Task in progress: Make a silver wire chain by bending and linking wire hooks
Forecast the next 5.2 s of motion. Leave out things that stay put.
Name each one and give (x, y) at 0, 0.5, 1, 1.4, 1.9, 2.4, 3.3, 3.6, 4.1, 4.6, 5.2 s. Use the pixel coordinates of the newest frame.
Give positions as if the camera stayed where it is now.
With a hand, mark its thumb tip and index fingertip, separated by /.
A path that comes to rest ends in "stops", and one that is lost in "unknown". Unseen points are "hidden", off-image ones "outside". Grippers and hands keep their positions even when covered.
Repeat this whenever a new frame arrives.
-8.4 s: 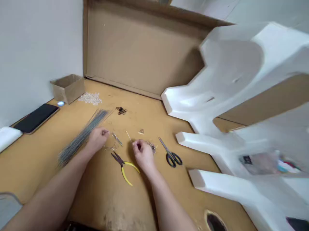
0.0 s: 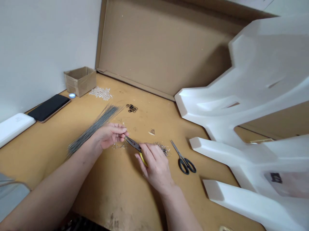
yellow-handled pliers: (139, 149) (147, 143) (153, 143) (154, 143) (155, 142) (143, 146) (144, 147) (144, 147) (144, 149) (142, 149) (140, 151)
short silver wire hook: (125, 131) (136, 138) (139, 144) (142, 148) (138, 146) (130, 134) (132, 135) (132, 135) (131, 136) (128, 137) (126, 137)
left hand: (126, 130)/(126, 130) (136, 137)/(132, 135) (142, 146)/(138, 144) (139, 149)/(138, 150) (139, 148)/(135, 147) (135, 134)/(130, 134) (135, 138)/(130, 136) (135, 138)/(130, 136) (133, 138)/(128, 137) (130, 138)/(126, 137) (124, 139)/(122, 138)
right hand: (137, 153)/(136, 145) (141, 148)/(142, 141) (146, 146)/(146, 141) (148, 145)/(149, 141) (152, 144)/(149, 141) (149, 143)/(138, 147) (148, 143)/(140, 146) (147, 143)/(140, 146) (147, 145)/(140, 148) (146, 147)/(137, 151) (141, 152)/(136, 160)

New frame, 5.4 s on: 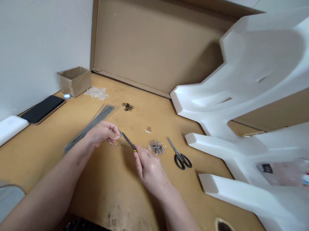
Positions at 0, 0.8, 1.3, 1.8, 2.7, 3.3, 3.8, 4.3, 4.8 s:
yellow-handled pliers: (134, 148) (131, 145) (135, 144) (125, 162) (124, 165) stops
short silver wire hook: (120, 135) (117, 134) (120, 130) (121, 131) (132, 145) (136, 147) (135, 145) (137, 145) (138, 145)
left hand: (119, 137)/(117, 136) (118, 136)/(116, 135) (122, 131)/(118, 130) (122, 131)/(119, 130) (135, 141)/(130, 138) (138, 144)/(133, 141) (137, 142)/(134, 142) (137, 142)/(135, 144) (138, 142)/(136, 145)
right hand: (135, 153)/(129, 148) (131, 151)/(129, 144) (135, 147)/(129, 142) (125, 169)/(121, 161) (128, 150)/(128, 151) (138, 147)/(138, 150) (140, 148)/(141, 150) (140, 145)/(141, 147) (140, 148)/(140, 151)

